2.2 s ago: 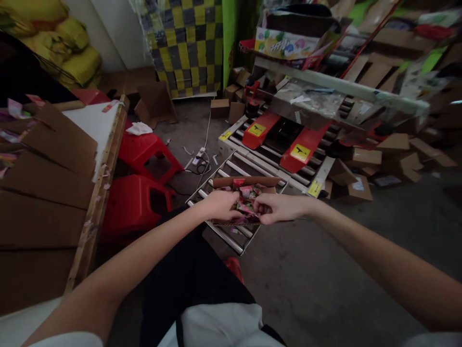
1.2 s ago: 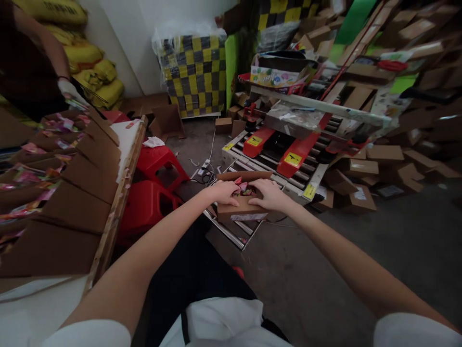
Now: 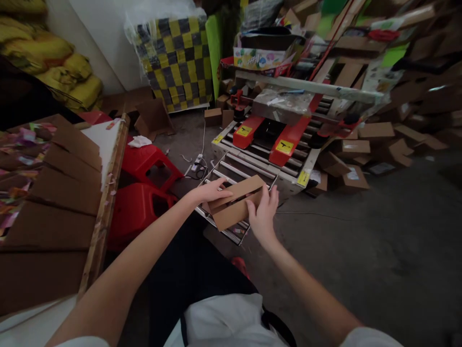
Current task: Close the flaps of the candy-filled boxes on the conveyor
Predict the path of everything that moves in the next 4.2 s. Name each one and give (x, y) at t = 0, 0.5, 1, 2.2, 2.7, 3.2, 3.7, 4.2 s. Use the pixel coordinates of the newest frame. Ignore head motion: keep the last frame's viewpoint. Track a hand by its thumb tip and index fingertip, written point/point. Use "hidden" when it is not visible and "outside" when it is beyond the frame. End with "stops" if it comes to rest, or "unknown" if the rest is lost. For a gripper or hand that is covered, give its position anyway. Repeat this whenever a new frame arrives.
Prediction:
cardboard candy box: (237, 201) (241, 204) (243, 192) hidden hidden hidden hidden hidden
cardboard candy box: (32, 275) (32, 275) (32, 275) outside outside (232, 202) (228, 197) (228, 203)
left hand: (232, 193)/(230, 182) (239, 203)/(237, 187) (235, 192)/(235, 182) unknown
right hand: (253, 197)/(265, 180) (249, 186)/(251, 169) (226, 217)/(234, 190) outside/(37, 307) (117, 273)/(123, 231) (266, 210)/(272, 192) (247, 216)/(246, 204) (245, 211)/(242, 208)

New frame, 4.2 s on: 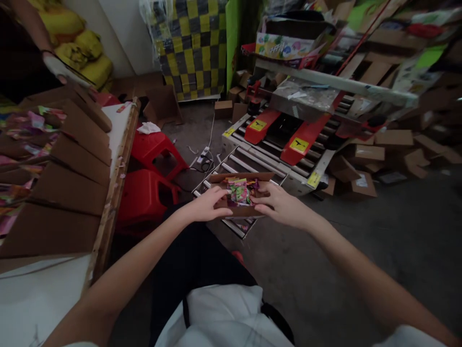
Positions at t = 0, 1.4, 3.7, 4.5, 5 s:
cardboard candy box: (241, 195) (242, 206) hidden hidden hidden
cardboard candy box: (40, 229) (40, 229) (202, 193) (246, 191) (245, 186)
left hand: (231, 213)/(232, 196) (240, 204)/(232, 179) (163, 210)/(168, 204) (240, 200)/(235, 188) (235, 196)/(231, 180)
right hand: (254, 206)/(250, 202) (244, 201)/(247, 193) (220, 205)/(221, 187) (260, 208)/(262, 200) (261, 192)/(265, 179)

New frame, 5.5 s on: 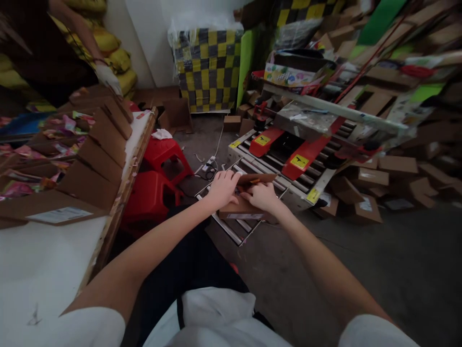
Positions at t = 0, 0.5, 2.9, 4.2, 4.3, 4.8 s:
cardboard candy box: (58, 193) (58, 193) (241, 203) (250, 207) stops
left hand: (236, 202)/(238, 176) (236, 201)/(234, 198) (201, 203)/(207, 202) (222, 206)/(216, 194) stops
right hand: (242, 192)/(245, 197) (252, 203)/(252, 188) (264, 218)/(269, 203) (284, 231)/(285, 233) (287, 230)/(289, 233) (298, 192)/(304, 195)

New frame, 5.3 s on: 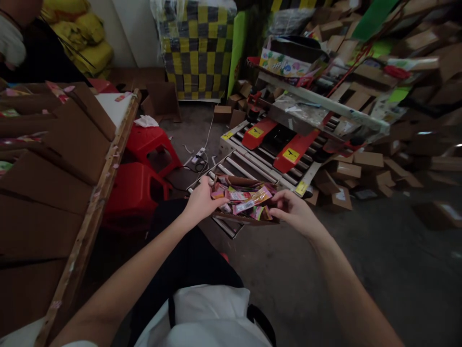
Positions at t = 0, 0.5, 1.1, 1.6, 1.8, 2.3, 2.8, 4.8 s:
cardboard candy box: (22, 294) (22, 294) (22, 294) (22, 294) (22, 294) (22, 294) (22, 294) outside
left hand: (227, 199)/(214, 186) (236, 213)/(231, 197) (237, 200)/(226, 201) (227, 202)/(231, 181) (227, 199)/(239, 172) (227, 199)/(234, 190) (234, 206)/(239, 201) unknown
right hand: (270, 207)/(276, 201) (240, 217)/(247, 213) (248, 214)/(255, 213) (242, 201)/(235, 190) (241, 193)/(235, 195) (244, 194)/(248, 175) (244, 197)/(245, 191) outside

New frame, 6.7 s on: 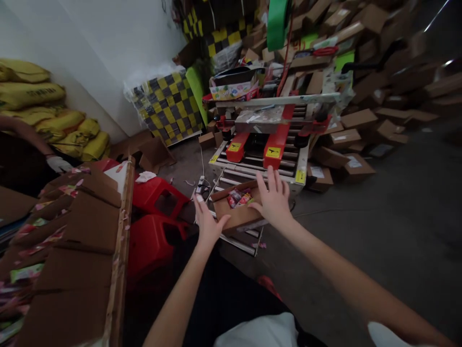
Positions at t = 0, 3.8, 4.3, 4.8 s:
cardboard candy box: hidden (228, 204) (228, 196) (237, 197)
left hand: (229, 214)/(204, 195) (211, 207)/(209, 202) unknown
right hand: (250, 197)/(255, 174) (252, 198)/(251, 201) (252, 198)/(253, 196) (259, 196)/(258, 190)

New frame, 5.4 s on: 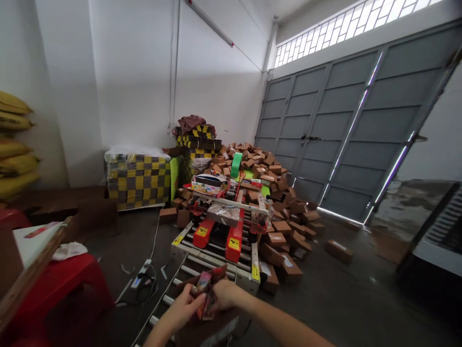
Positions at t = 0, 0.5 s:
left hand: (201, 299)/(199, 299) (200, 309)/(201, 297)
right hand: (210, 317)/(212, 302) (219, 314)/(218, 307)

